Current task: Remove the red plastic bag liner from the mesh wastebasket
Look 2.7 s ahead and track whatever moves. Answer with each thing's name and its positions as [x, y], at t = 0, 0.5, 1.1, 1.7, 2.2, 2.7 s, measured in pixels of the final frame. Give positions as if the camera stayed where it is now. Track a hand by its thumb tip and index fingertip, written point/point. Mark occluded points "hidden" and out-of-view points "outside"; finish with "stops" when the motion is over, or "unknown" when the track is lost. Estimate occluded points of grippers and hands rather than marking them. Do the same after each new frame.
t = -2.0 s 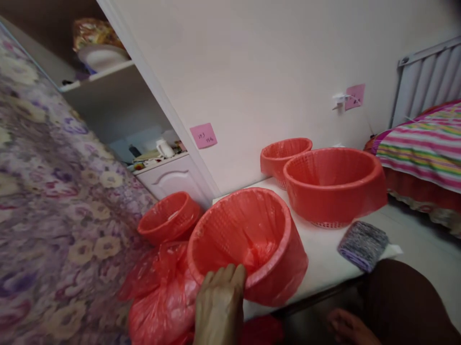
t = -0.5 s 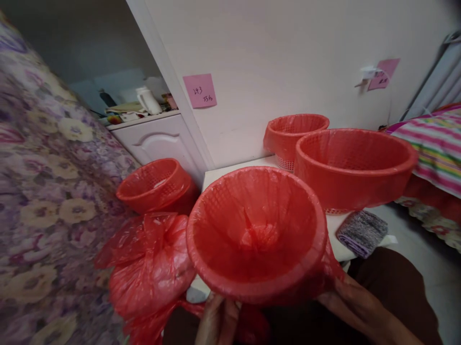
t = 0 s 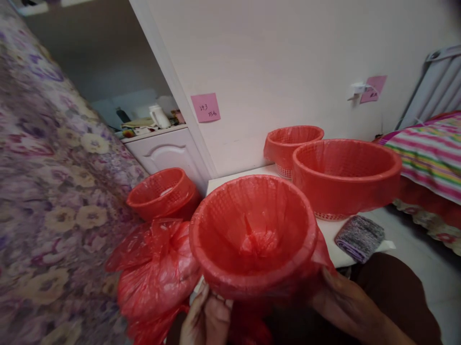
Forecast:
red plastic bag liner: [255, 237] [256, 241] [259, 244] [248, 235] [251, 225] hidden
left hand: [212, 287]/[205, 270] [209, 296]/[199, 282] [213, 297]/[213, 276] [232, 284]/[233, 273] [238, 265]/[238, 258] [215, 274]/[197, 251]
right hand: [320, 267]/[299, 256] [327, 252]/[310, 238] [338, 250]/[327, 240] [293, 191]/[295, 193] [298, 180]/[301, 177] unknown

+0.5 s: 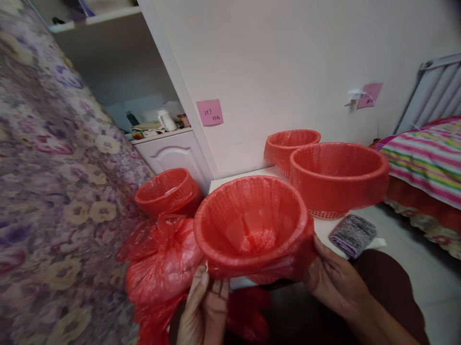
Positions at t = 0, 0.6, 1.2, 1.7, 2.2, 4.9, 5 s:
red plastic bag liner: [253, 230] [255, 231] [245, 223] [248, 215] hidden [244, 212] [246, 213]
left hand: [211, 278]/[202, 264] [214, 275]/[215, 258] [230, 263]/[231, 256] [236, 247]/[237, 243] [216, 258]/[200, 238] unknown
right hand: [313, 237]/[299, 226] [321, 235]/[314, 227] [285, 186]/[287, 188] [291, 177]/[293, 174] unknown

